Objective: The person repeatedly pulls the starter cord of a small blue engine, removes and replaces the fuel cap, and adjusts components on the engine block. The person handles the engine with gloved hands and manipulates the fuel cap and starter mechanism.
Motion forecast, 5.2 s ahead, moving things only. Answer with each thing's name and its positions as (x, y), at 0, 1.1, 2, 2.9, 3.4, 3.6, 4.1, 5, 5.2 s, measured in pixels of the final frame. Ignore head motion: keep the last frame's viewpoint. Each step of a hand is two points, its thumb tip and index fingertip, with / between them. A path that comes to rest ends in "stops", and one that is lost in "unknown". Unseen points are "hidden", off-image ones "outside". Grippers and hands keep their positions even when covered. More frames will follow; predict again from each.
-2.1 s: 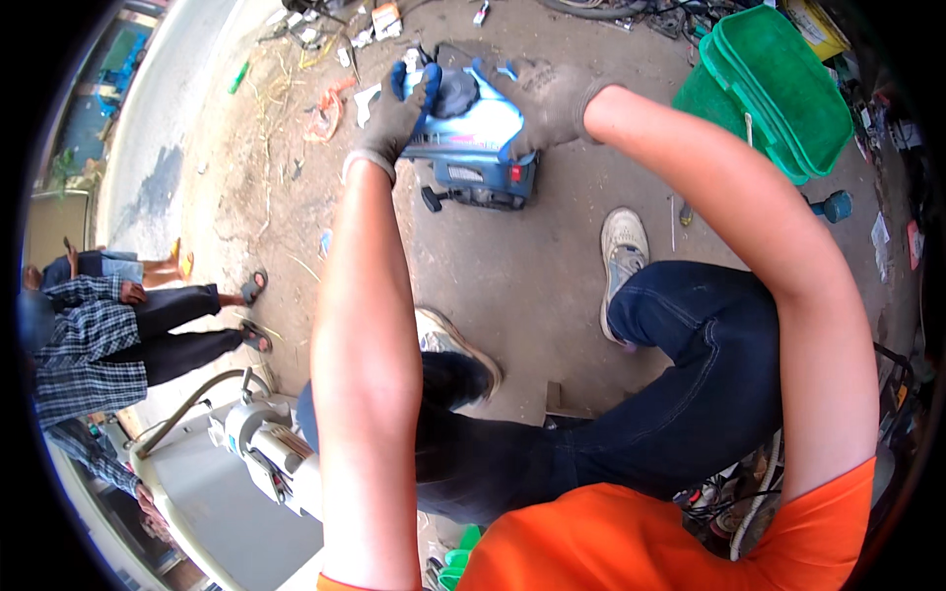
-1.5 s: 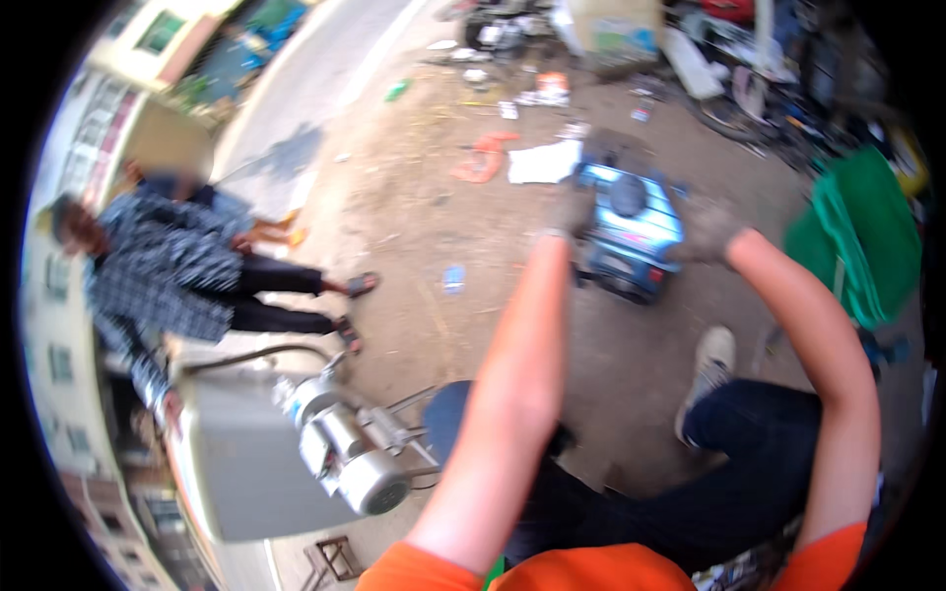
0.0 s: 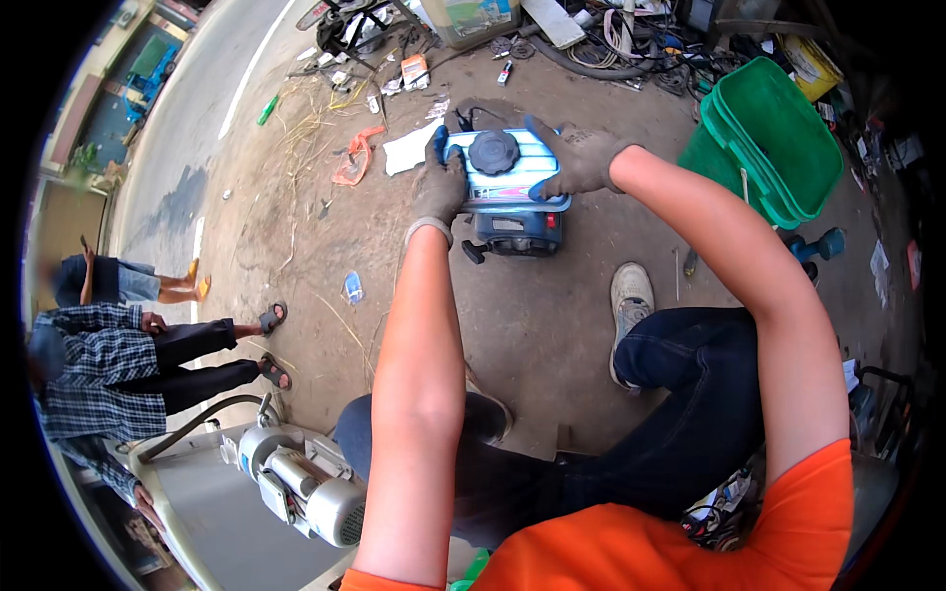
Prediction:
small blue engine: (508, 185) (497, 184) (465, 199) (504, 189) (520, 181) (513, 183) (517, 178) stops
left hand: (456, 152)/(437, 130) (419, 139)/(413, 127) (394, 130)/(395, 129) (440, 131)/(426, 132) (465, 132)/(441, 136) (459, 139)/(436, 143) (465, 137)/(439, 134) (478, 137)/(448, 137) (478, 134)/(451, 135)
right hand: (541, 195)/(533, 119) (544, 173)/(542, 140) (657, 177)/(655, 155) (551, 159)/(549, 113) (542, 165)/(538, 118) (538, 164)/(535, 116) (545, 165)/(538, 117) stops

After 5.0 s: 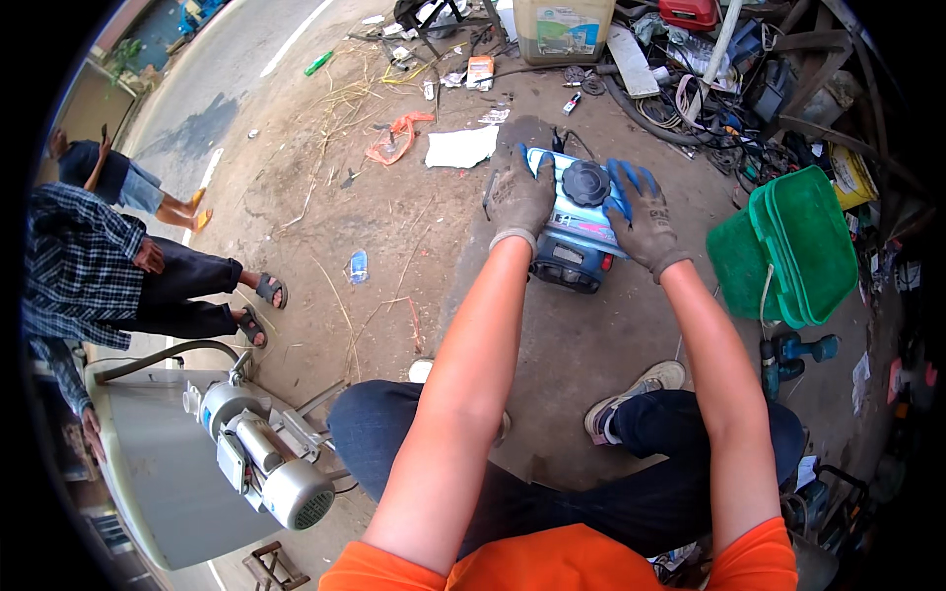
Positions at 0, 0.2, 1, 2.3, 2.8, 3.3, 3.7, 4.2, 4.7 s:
small blue engine: (575, 216) (573, 216) (583, 217) (605, 218) (608, 222) (608, 221) (610, 220) (620, 221) (606, 253)
left hand: (545, 163)/(512, 152) (545, 160)/(516, 152) (554, 157)/(524, 145) (579, 156)/(545, 147) (575, 156)/(546, 149) (577, 158)/(548, 167) (579, 159)/(551, 173) (576, 164)/(548, 171) (567, 198)/(540, 212)
right hand: (608, 211)/(617, 164) (606, 212)/(615, 165) (612, 211)/(622, 165) (633, 211)/(645, 166) (691, 218)/(701, 203) (633, 287)/(630, 288) (629, 281)/(634, 279) (678, 229)/(685, 231) (657, 262)/(678, 257)

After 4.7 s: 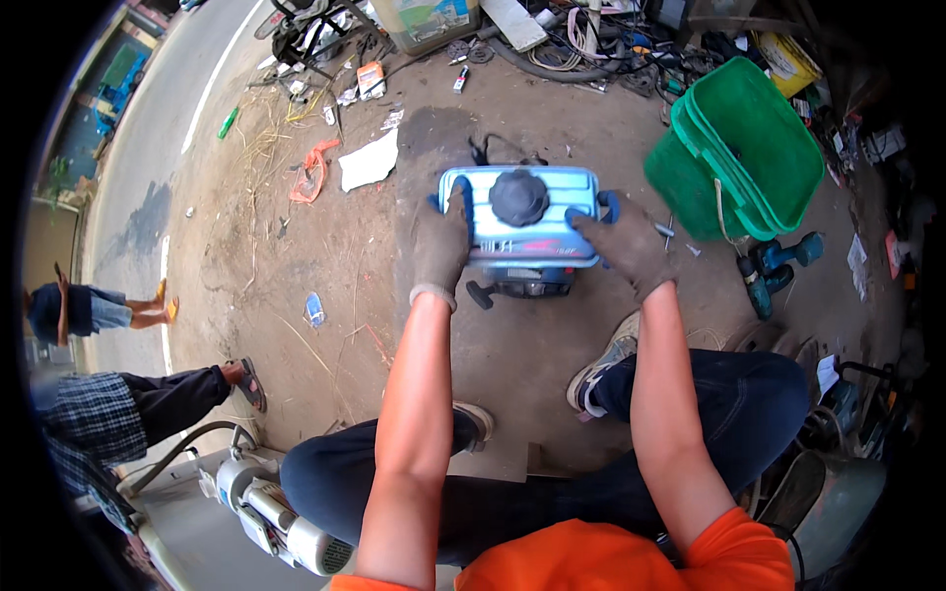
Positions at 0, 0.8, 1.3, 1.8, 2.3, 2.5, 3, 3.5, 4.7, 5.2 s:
black round fuel cap: (519, 198) (515, 196) (519, 192) (526, 198) (526, 196) (524, 195) (554, 166) (554, 166) (529, 195) (530, 191)
left hand: (459, 184)/(444, 206) (449, 186)/(439, 196) (453, 185)/(446, 200) (455, 191)/(445, 206) (454, 192)/(444, 205) (455, 192)/(446, 207) (448, 194)/(444, 205) (444, 200)/(443, 208) (455, 188)/(450, 205) (456, 186)/(448, 204)
right hand: (576, 219)/(604, 203) (502, 226)/(496, 172) (524, 232)/(515, 165) (523, 232)/(529, 172) (516, 234)/(535, 171) (505, 228)/(533, 170) (541, 149)/(530, 147) (554, 145)/(524, 144) (542, 222)/(486, 164) (532, 222)/(519, 163)

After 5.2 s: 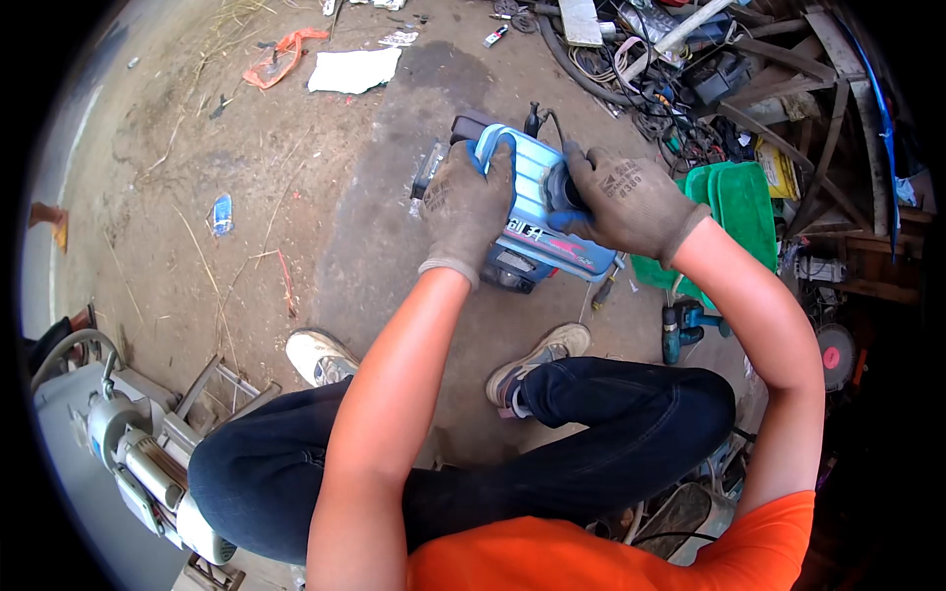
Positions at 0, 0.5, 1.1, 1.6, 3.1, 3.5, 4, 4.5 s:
small blue engine: (532, 214) (530, 212) (530, 211) (535, 212) (556, 218) (554, 216) (559, 219) (538, 215)
black round fuel cap: (566, 188) (571, 193) (576, 187) (575, 191) (613, 174) (612, 174) (621, 180) (619, 181)
left hand: (505, 147)/(470, 157) (508, 148)/(475, 158) (507, 147)/(472, 157) (508, 146)/(472, 157) (545, 235)/(546, 188) (556, 241)/(552, 200) (552, 198)/(529, 159) (493, 150)/(475, 138)
right hand: (570, 222)/(581, 160) (598, 227)/(555, 164) (588, 223)/(574, 145) (598, 217)/(553, 156) (611, 213)/(609, 145) (611, 214)/(607, 144) (624, 226)/(617, 139) (625, 229)/(613, 136)

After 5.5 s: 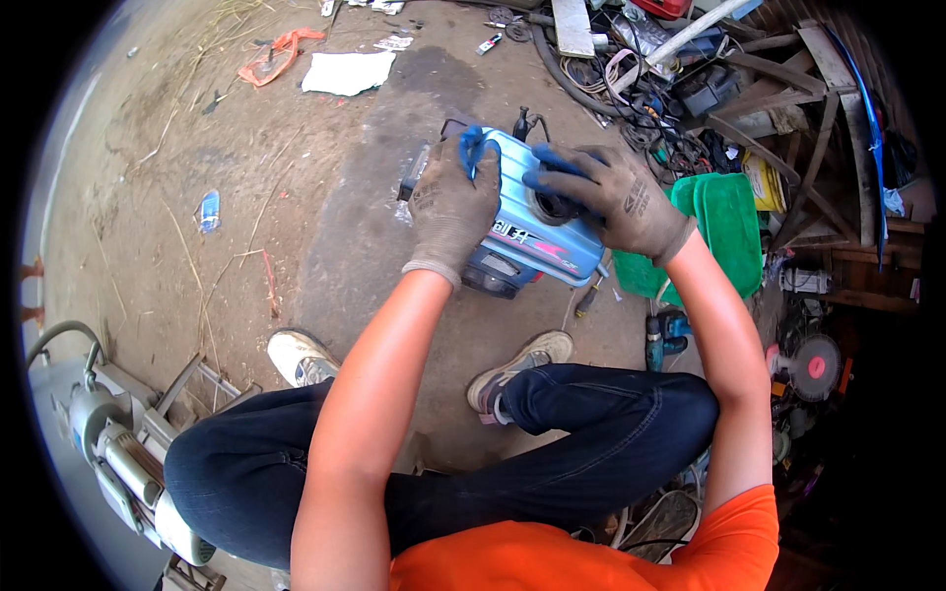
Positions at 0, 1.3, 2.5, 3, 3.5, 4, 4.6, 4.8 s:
small blue engine: (517, 219) (521, 220) (512, 212) (495, 169) (482, 170) (472, 167) (448, 153) (452, 151)
black round fuel cap: (559, 194) (550, 189) (517, 133) (517, 133) (517, 133) (517, 133) hidden hidden
left hand: (491, 151)/(468, 137) (491, 149)/(468, 139) (490, 126)/(484, 124) (449, 190)/(435, 181) (512, 97)/(496, 69) (512, 94)/(487, 48) (476, 56)/(442, 29) (480, 58)/(447, 30)
right hand: (584, 206)/(536, 176) (527, 212)/(572, 173) (537, 211)/(603, 204) (513, 88)/(543, 62) (512, 149)/(536, 137) (508, 152)/(524, 125) (475, 238)/(500, 208) (453, 237)/(466, 217)

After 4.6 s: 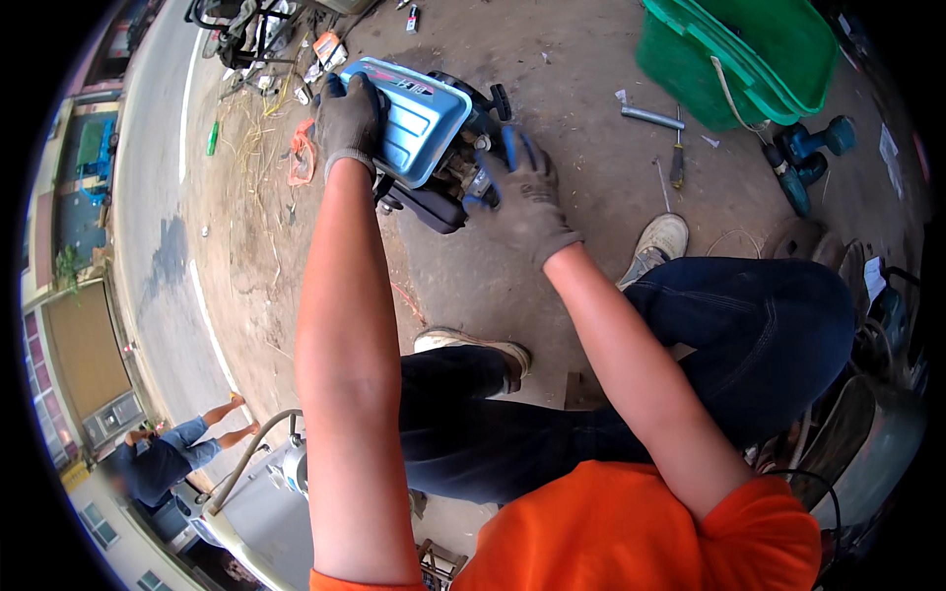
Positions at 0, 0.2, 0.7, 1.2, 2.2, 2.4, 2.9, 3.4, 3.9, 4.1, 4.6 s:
small blue engine: (423, 140) (424, 137) (426, 130) (414, 128) (407, 120) (396, 134) (402, 120) (397, 119) (400, 111) stops
black starter cord handle: (501, 102) (501, 102) (501, 102) (498, 153) (572, 235) (565, 216) (550, 176) (526, 165) (505, 157) (481, 130) (488, 143)
left hand: (357, 76)/(330, 79) (361, 74)/(333, 77) (397, 73)/(349, 70) (390, 112)/(355, 75) (412, 124)/(359, 89) (404, 130)/(349, 100) (415, 123)/(359, 85) (405, 113)/(353, 85) (425, 126)/(366, 96) stops
right hand: (475, 193)/(485, 151) (462, 203)/(471, 177) (520, 94)/(531, 90) (486, 145)/(484, 147) (586, 235)/(587, 263) unknown

